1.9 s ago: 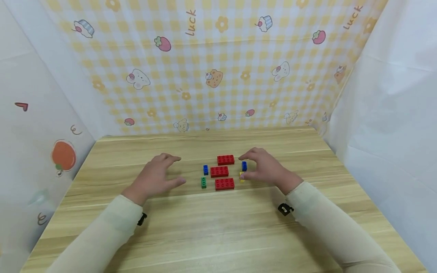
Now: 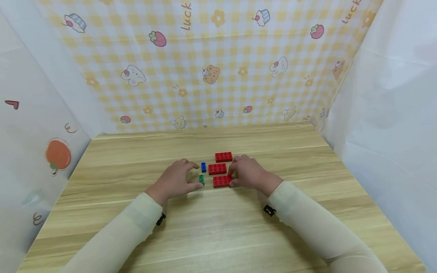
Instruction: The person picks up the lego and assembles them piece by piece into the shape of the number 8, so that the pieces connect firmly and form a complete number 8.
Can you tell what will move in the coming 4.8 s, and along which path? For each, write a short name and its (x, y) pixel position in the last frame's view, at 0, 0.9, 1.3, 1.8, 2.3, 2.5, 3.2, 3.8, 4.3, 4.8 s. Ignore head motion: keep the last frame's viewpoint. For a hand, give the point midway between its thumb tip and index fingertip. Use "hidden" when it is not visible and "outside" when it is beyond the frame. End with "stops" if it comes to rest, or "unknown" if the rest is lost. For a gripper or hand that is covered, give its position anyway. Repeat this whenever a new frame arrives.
small green lego brick: (201, 180) (201, 180) (201, 179) (202, 178) (209, 177) (211, 177) (215, 177) stops
left hand: (198, 178) (198, 181) (199, 182) (200, 180) (206, 179) (209, 179) (212, 182) stops

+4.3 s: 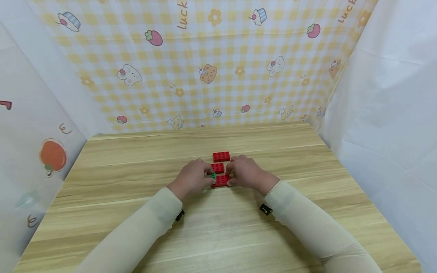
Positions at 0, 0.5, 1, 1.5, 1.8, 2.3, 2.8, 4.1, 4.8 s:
small yellow lego brick: hidden hidden (238, 171) (238, 171) (238, 172) (238, 173) (237, 173) (229, 175) (227, 176)
right hand: (225, 182) (225, 182) (228, 176) (234, 173) (236, 174) (237, 175) (236, 175) (227, 177) (225, 178)

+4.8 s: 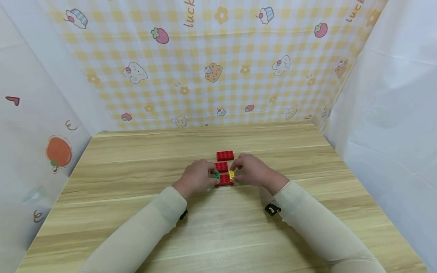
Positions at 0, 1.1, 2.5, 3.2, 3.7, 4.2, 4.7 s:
left hand: (215, 182) (215, 182) (210, 170) (210, 169) (210, 170) (211, 169) (211, 165)

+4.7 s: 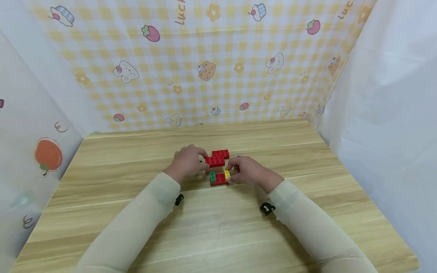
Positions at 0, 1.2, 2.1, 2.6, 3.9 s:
red 2x4 lego brick: (215, 162) (218, 170) stops
left hand: (206, 165) (209, 174) (211, 176) stops

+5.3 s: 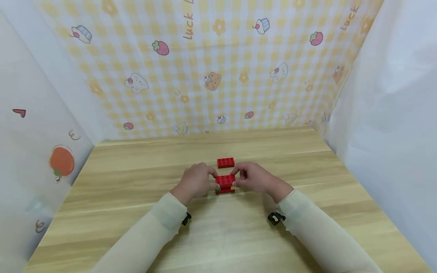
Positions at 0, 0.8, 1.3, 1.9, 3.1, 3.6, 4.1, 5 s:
left hand: (216, 186) (216, 187) (216, 187) (213, 179) (203, 172) (203, 175) (204, 176) (207, 174)

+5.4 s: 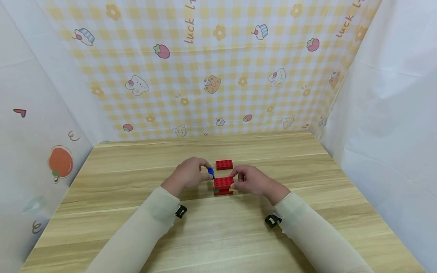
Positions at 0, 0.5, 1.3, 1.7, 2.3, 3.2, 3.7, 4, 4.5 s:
small blue lego brick: (211, 172) (215, 177) (215, 178) stops
left hand: (210, 176) (214, 180) stops
right hand: (228, 184) (228, 184) (228, 184) (227, 184) (228, 184) (228, 184) (228, 184) (228, 184) (233, 171)

